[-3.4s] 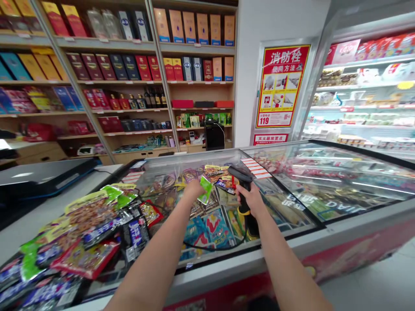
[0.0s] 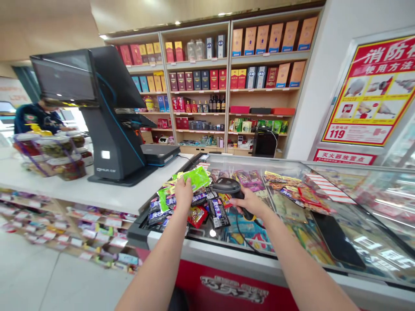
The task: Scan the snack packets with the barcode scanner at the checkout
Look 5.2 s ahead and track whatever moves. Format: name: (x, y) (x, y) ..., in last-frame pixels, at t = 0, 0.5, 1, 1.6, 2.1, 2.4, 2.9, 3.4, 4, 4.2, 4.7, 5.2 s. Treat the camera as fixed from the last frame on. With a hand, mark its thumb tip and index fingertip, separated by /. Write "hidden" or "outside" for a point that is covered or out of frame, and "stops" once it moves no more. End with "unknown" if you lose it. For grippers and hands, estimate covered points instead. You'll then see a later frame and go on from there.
black and yellow barcode scanner: (234, 191) (221, 195) (230, 195) (281, 186) (348, 202) (350, 204) (324, 196) (287, 195) (290, 194) (290, 195) (289, 196) (270, 188)
green snack packet: (195, 180) (201, 214) (212, 222) (211, 218) stops
red snack packet: (311, 197) (311, 197) (311, 197) (311, 197) (310, 192) (309, 189) (267, 172) (252, 172) (255, 172) (255, 172) (257, 173) (214, 172)
left hand: (190, 179)/(191, 181) (190, 206)/(190, 196) (210, 210)/(210, 205) (250, 188)/(249, 186) (314, 191)/(299, 188) (308, 193)/(299, 185) (267, 175)/(263, 173) (251, 178)/(249, 174) (255, 176)/(254, 174) (255, 177)/(255, 175) (259, 177)/(258, 175) (211, 177)/(211, 176)
right hand: (227, 202)/(233, 199) (215, 207)/(221, 202) (224, 207)/(230, 203) (271, 192)/(277, 194) (334, 198)/(338, 205) (338, 200)/(339, 207) (312, 196)/(315, 201) (279, 198)/(282, 200) (282, 201)/(285, 202) (281, 201)/(284, 202) (280, 200)/(285, 206) (262, 193)/(267, 195)

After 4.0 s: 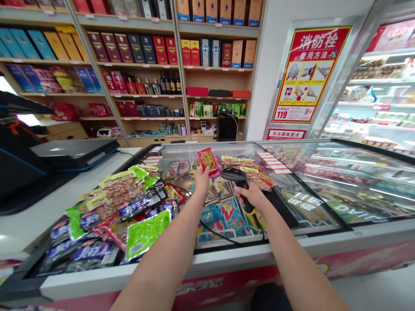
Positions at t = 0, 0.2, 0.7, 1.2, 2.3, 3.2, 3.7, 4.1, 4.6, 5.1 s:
black and yellow barcode scanner: (240, 181) (240, 181) (239, 182) (219, 178) (207, 175) (281, 176) (273, 175) (244, 180) (250, 182) (250, 181)
red snack packet: (208, 162) (209, 162) (210, 163) (155, 170) (139, 191) stops
yellow-topped snack packet: hidden hidden hidden hidden hidden (248, 169) (229, 165) (212, 162) (215, 163) (215, 161)
left hand: (209, 166)/(209, 164) (209, 167)/(210, 165) (213, 166)/(212, 165) (153, 177)/(155, 176) (176, 180)/(176, 173) (254, 176)/(245, 170) unknown
right hand: (232, 189)/(236, 189) (232, 190)/(236, 188) (231, 189)/(236, 193) (211, 187)/(218, 186) (199, 187)/(207, 184) (273, 176)/(274, 179) (264, 177)/(266, 182) (237, 187)/(241, 188) (241, 188)/(245, 188) (242, 187)/(245, 188)

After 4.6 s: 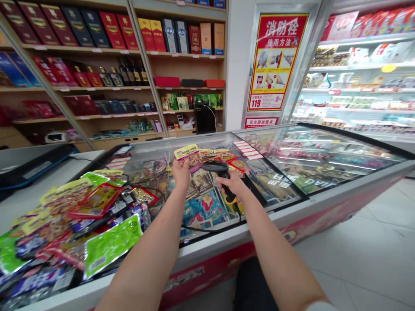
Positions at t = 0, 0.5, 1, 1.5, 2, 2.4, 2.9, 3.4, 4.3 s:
black and yellow barcode scanner: (222, 173) (223, 172) (222, 172) (222, 172) (220, 172) (218, 170) (212, 166) (214, 168) (219, 168)
left hand: (188, 159)/(185, 159) (187, 159)/(184, 161) (188, 161)/(185, 162) (185, 162)/(180, 165) (185, 162)/(181, 165) (186, 160)/(182, 163) (183, 159)/(179, 162) (184, 159)/(180, 162) (196, 161)/(190, 160)
right hand: (213, 179)/(218, 179) (214, 179)/(218, 179) (214, 179)/(218, 180) (212, 179)/(219, 180) (211, 179)/(218, 181) (209, 178)/(217, 179) (204, 175)/(212, 176) (206, 176)/(212, 175) (210, 175)/(214, 174)

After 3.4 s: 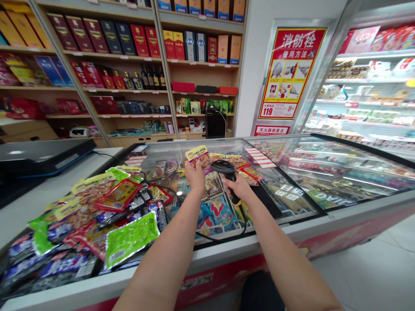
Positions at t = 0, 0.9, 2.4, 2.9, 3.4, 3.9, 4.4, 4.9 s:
black and yellow barcode scanner: (228, 173) (234, 173) (234, 175) (234, 176) (233, 175) (184, 180) (146, 205) (174, 184)
yellow-topped snack packet: (198, 159) (201, 162) (204, 159) (204, 160) (203, 160) (142, 167) (120, 221) (119, 227)
left hand: (198, 161)/(195, 164) (210, 164)/(204, 162) (204, 158)/(204, 161) (203, 158)/(203, 160) (201, 160)/(202, 163) (140, 165)/(144, 167) (113, 222)/(108, 214) (142, 199)/(138, 189)
right hand: (221, 180)/(226, 180) (226, 179)/(228, 179) (225, 183)/(230, 182) (224, 182)/(230, 183) (224, 183)/(230, 183) (176, 191)/(185, 188) (137, 221)/(148, 212) (164, 198)/(176, 193)

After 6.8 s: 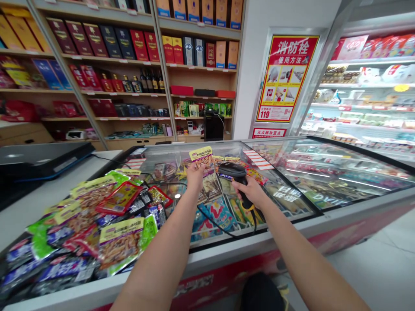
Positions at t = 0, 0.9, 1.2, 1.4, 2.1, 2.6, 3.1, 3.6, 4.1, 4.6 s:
black and yellow barcode scanner: (239, 177) (236, 177) (221, 173) (201, 177) (177, 186) (248, 170) (260, 172) (254, 174) (241, 178) (240, 178)
yellow-topped snack packet: (202, 161) (203, 162) (192, 163) (167, 172) (148, 202) stops
dark blue snack packet: (226, 175) (226, 175) (226, 175) (226, 175) (226, 175) (226, 175) (233, 177) (213, 167) (206, 166) (207, 165)
left hand: (207, 163)/(203, 163) (207, 165)/(203, 164) (194, 166)/(193, 165) (166, 176)/(168, 175) (145, 186)/(145, 177) (225, 171)/(214, 169) (228, 178)/(218, 172) (210, 166)/(207, 167) (203, 167)/(203, 167) (205, 166)/(204, 167)
right hand: (230, 184)/(236, 185) (228, 185)/(233, 186) (215, 182)/(221, 185) (194, 187)/(200, 188) (169, 199)/(178, 195) (239, 173)/(242, 177) (253, 173)/(254, 177) (244, 177)/(248, 180) (233, 182)/(237, 185) (231, 184)/(237, 186)

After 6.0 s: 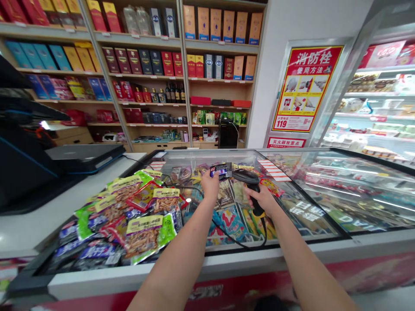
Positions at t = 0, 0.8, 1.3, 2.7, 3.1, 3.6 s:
black and yellow barcode scanner: (252, 183) (188, 188) (204, 181) (290, 180) (289, 182) (254, 183)
dark blue snack packet: (220, 171) (158, 187) hidden (170, 188) stops
red snack packet: (270, 187) (270, 187) (270, 187) hidden (248, 171) (215, 171)
left hand: (216, 171)/(216, 172) (150, 183)/(150, 178) (176, 178)/(176, 175) (270, 186)/(268, 181) (248, 173)/(243, 168) (215, 170)/(209, 170)
right hand: (242, 189)/(248, 193) (180, 199)/(188, 197) (195, 192)/(203, 189) (283, 180)/(282, 184) (282, 181)/(281, 182) (245, 190)/(249, 191)

